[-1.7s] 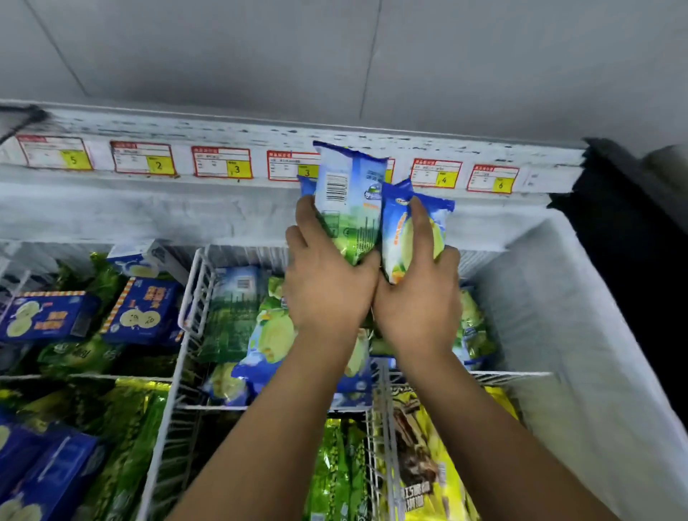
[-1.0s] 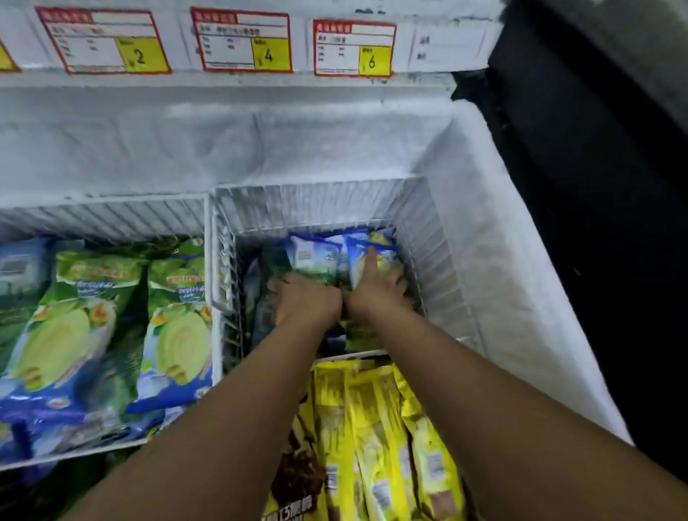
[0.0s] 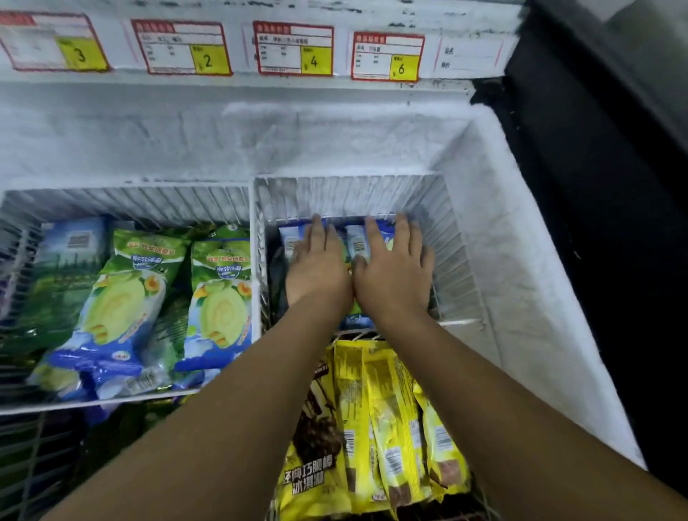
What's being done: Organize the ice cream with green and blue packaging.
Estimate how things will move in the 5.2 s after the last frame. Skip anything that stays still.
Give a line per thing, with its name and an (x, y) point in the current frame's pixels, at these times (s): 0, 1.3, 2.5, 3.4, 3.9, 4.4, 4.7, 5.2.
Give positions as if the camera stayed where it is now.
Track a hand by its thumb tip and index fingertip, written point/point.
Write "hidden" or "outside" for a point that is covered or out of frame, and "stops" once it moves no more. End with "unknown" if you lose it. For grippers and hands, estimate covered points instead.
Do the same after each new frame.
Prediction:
bunch of green and blue ice cream packs: (303, 252) (267, 279) (267, 279) hidden hidden hidden hidden hidden
bunch of green and blue ice cream packs: (368, 252) (317, 276) (317, 276) hidden hidden hidden hidden hidden
bunch of green and blue melon ice cream packs: (120, 303) (98, 260) (98, 266) (183, 143) (325, 251) (300, 254) (297, 259) (287, 274)
bunch of green and blue melon ice cream packs: (220, 306) (135, 282) (177, 268) (310, 146) (382, 254) (368, 255) (371, 261) (374, 264)
left hand: (344, 254)/(327, 215) (119, 293)/(66, 237) (130, 298)/(64, 250) (269, 198)/(182, 132) (342, 272)/(307, 249) (338, 248)/(301, 208) (333, 263)/(320, 227) (351, 221)/(341, 184)
right hand: (360, 250)/(375, 208) (130, 384)/(140, 265) (156, 297)/(217, 234) (284, 190)/(367, 111) (353, 259)/(389, 235) (350, 274)/(374, 224) (373, 242)/(393, 202) (373, 230)/(392, 175)

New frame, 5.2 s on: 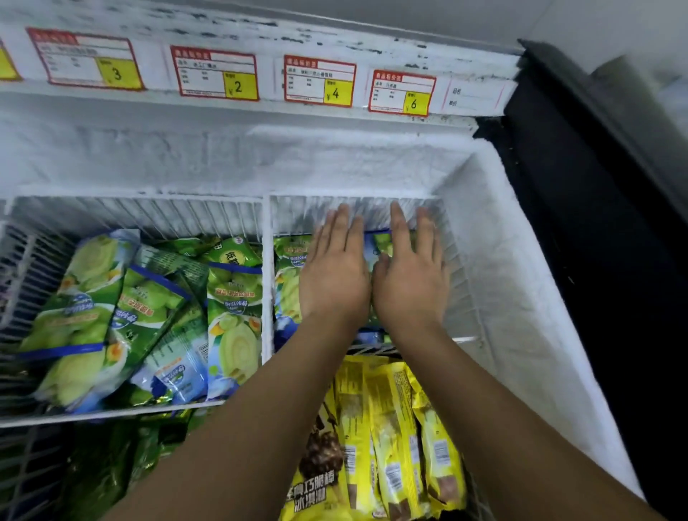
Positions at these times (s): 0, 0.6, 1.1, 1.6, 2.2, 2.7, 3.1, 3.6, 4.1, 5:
bunch of green and blue melon ice cream packs: (86, 292) (89, 273) (99, 289) (149, 300) (142, 295) (136, 291) (141, 283) (114, 267) (40, 191) (325, 201)
bunch of green and blue melon ice cream packs: (138, 317) (138, 317) (162, 312) (198, 274) (200, 274) (206, 281) (192, 270) (158, 241) (182, 146) (479, 187)
left hand: (361, 239)/(351, 204) (117, 283)/(70, 268) (143, 316)/(68, 271) (164, 346)/(117, 268) (138, 361)/(104, 255) (147, 344)/(98, 249) (140, 346)/(101, 249) (150, 320)/(58, 236) (119, 257)/outside (367, 244)/(274, 169)
right hand: (380, 249)/(400, 198) (181, 312)/(225, 277) (147, 367)/(191, 286) (182, 316)/(208, 258) (182, 328)/(226, 250) (198, 333)/(224, 256) (180, 315)/(215, 243) (158, 300)/(190, 206) (158, 229)/(259, 104) (388, 253)/(497, 157)

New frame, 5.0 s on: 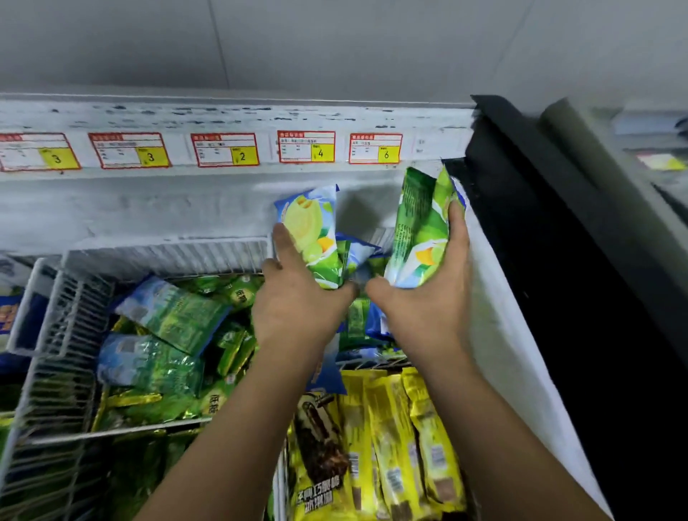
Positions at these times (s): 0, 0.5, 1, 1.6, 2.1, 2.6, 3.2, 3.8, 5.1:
bunch of green and blue melon ice cream packs: (314, 242) (118, 290) outside (71, 476) (223, 272) (337, 256) (334, 278) (308, 297) (294, 310)
bunch of green and blue melon ice cream packs: (425, 231) (234, 318) (93, 498) (182, 469) (324, 274) (383, 274) (382, 285) (380, 293) (328, 304)
green and blue ice cream pack: (151, 363) (151, 363) (151, 363) (151, 363) (151, 363) (151, 363) (151, 363) (151, 363) (131, 349)
green and blue ice cream pack: (174, 314) (174, 314) (174, 314) (174, 314) (174, 314) (174, 314) (174, 314) (174, 314) (186, 301)
left hand: (352, 274)/(272, 218) (184, 337)/(40, 268) outside (126, 520)/outside (280, 318)/(164, 253) (356, 293)/(314, 248) (337, 308)/(307, 267) (356, 319)/(329, 273) (164, 337)/(135, 322)
right hand: (365, 282)/(446, 200) (157, 444)/(227, 276) outside/(15, 515) outside/(156, 456) (276, 321)/(318, 245) (361, 296)/(376, 255) (363, 299)/(381, 256) (356, 310)/(362, 273) (194, 316)/(191, 298)

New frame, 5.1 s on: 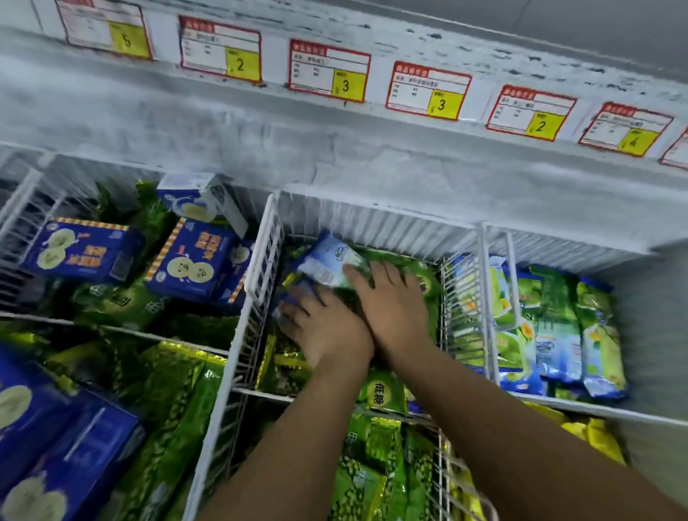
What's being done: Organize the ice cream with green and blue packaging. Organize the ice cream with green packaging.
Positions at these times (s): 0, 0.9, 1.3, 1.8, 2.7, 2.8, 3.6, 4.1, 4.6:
green and blue ice cream pack: (301, 309) (327, 280) (575, 267) (533, 302) (539, 317) stops
green and blue ice cream pack: (344, 271) (379, 244) (653, 271) (593, 309) (590, 328) stops
bunch of green ice cream packs: (365, 304) (365, 304) (365, 304) (365, 304) (365, 304) (365, 304) (365, 304) (365, 304) (349, 291)
left hand: (337, 307)/(306, 281) (379, 292)/(326, 251) (617, 310)/(578, 251) (570, 312)/(543, 268) (296, 505)/(264, 452) (298, 492)/(264, 446) (324, 470)/(318, 424) (348, 310)/(324, 261) (338, 329)/(299, 264)
right hand: (367, 292)/(359, 270) (376, 272)/(399, 221) (627, 290)/(665, 269) (571, 317)/(597, 289) (326, 508)/(328, 458) (315, 507)/(322, 466) (336, 508)/(348, 459) (358, 323)/(379, 258) (354, 325)/(383, 265)

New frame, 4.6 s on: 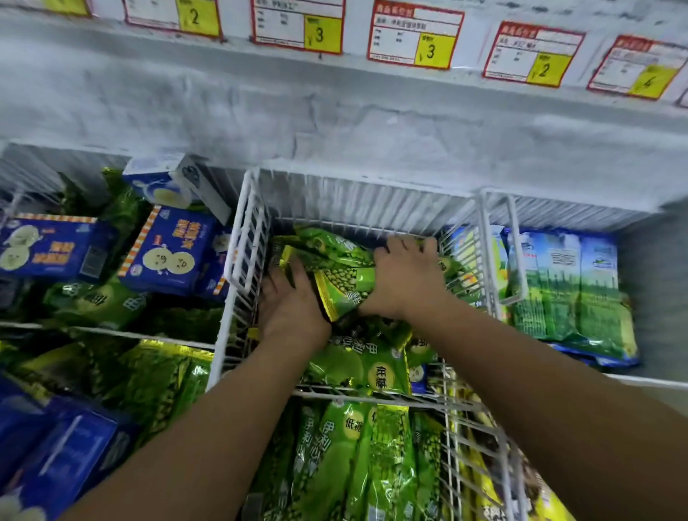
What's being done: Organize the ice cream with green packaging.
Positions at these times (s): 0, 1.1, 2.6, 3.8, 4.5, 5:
bunch of green ice cream packs: (344, 274) (344, 268) (333, 162) (341, 412) (349, 418) (353, 422)
left hand: (334, 313)/(288, 249) (322, 303)/(284, 248) (328, 316)/(50, 147) (310, 500)/(242, 438) (354, 473)/(345, 417) (351, 482)/(343, 426)
right hand: (351, 308)/(378, 244) (349, 303)/(383, 264) (340, 313)/(476, 227) (331, 501)/(405, 462) (360, 518)/(417, 458) outside/(428, 508)

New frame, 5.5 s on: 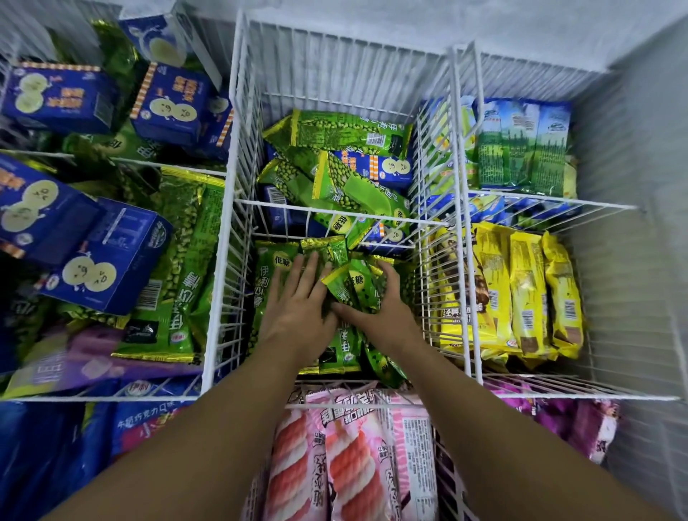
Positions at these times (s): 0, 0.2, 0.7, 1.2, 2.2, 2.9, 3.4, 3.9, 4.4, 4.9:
bunch of green ice cream packs: (342, 295) (337, 299) (338, 303) (340, 305) (338, 309) (342, 337) stops
green ice cream pack: (299, 188) (299, 188) (299, 188) (299, 188) (299, 188) (299, 188) (317, 192) (324, 185) (310, 184) (300, 163)
green ice cream pack: (360, 193) (360, 193) (360, 193) (360, 193) (360, 193) (360, 193) (348, 180) (347, 132) (355, 132) (348, 107)
left hand: (334, 298)/(328, 259) (324, 287)/(316, 249) (311, 285)/(300, 250) (313, 297)/(307, 250) (345, 291)/(335, 252) (355, 197)/(355, 178) (306, 206)/(316, 143) (323, 198)/(354, 152) (318, 209)/(337, 161) (321, 188)/(329, 143)
right hand: (335, 304)/(372, 261) (358, 289)/(396, 251) (375, 304)/(404, 265) (373, 311)/(397, 267) (351, 288)/(365, 251) (362, 182)/(361, 139) (359, 192)/(368, 161) (347, 151)/(357, 110) (355, 160)/(379, 110) (375, 149)/(378, 105)

